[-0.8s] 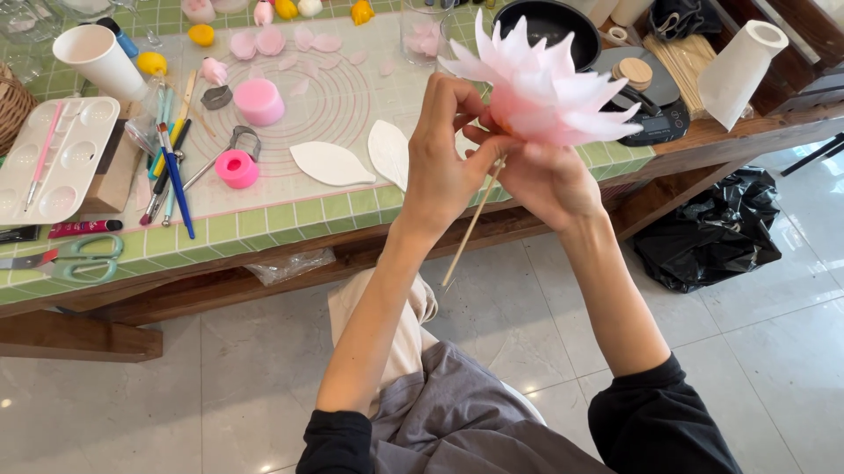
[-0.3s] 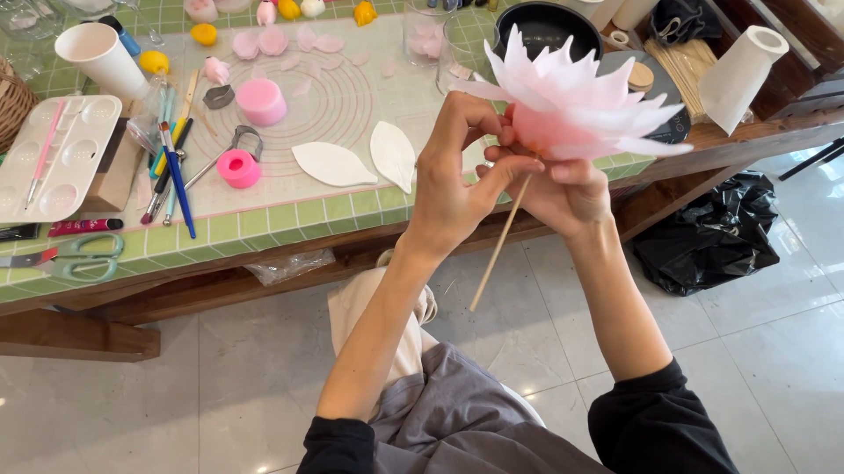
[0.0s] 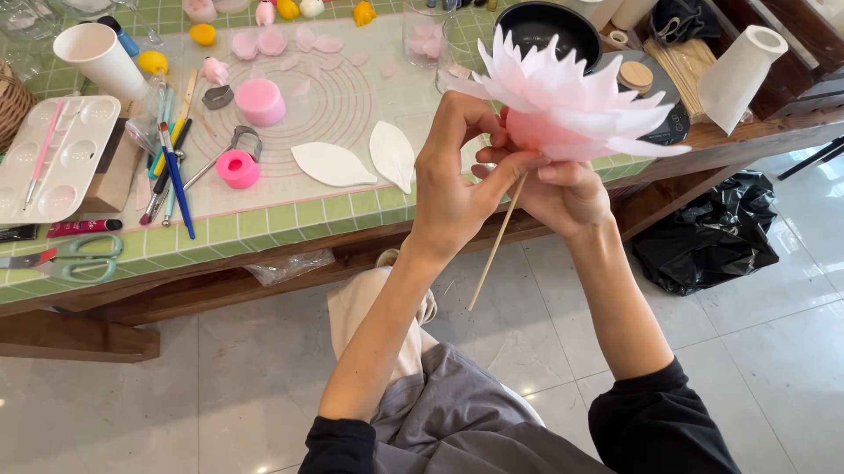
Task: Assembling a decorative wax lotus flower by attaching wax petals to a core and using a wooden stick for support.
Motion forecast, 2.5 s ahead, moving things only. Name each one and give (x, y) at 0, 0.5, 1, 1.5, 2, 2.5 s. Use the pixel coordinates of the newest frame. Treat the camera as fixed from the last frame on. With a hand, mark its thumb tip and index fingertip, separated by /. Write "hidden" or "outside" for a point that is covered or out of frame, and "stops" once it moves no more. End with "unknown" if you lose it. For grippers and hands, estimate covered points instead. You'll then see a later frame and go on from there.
pink wax lotus flower on a wooden stick: (564, 108) (544, 110) (533, 107) (536, 88) (527, 103) (520, 102)
left hand: (537, 152)/(496, 129) (500, 157)/(487, 141) (498, 145)/(494, 130) (500, 140)/(506, 99) (492, 137)/(500, 125) (503, 154)/(508, 132)
right hand: (544, 174)/(507, 112) (515, 164)/(503, 122) (506, 156)/(496, 135) (507, 130)/(498, 107) (495, 144)/(487, 124) (498, 144)/(488, 123)

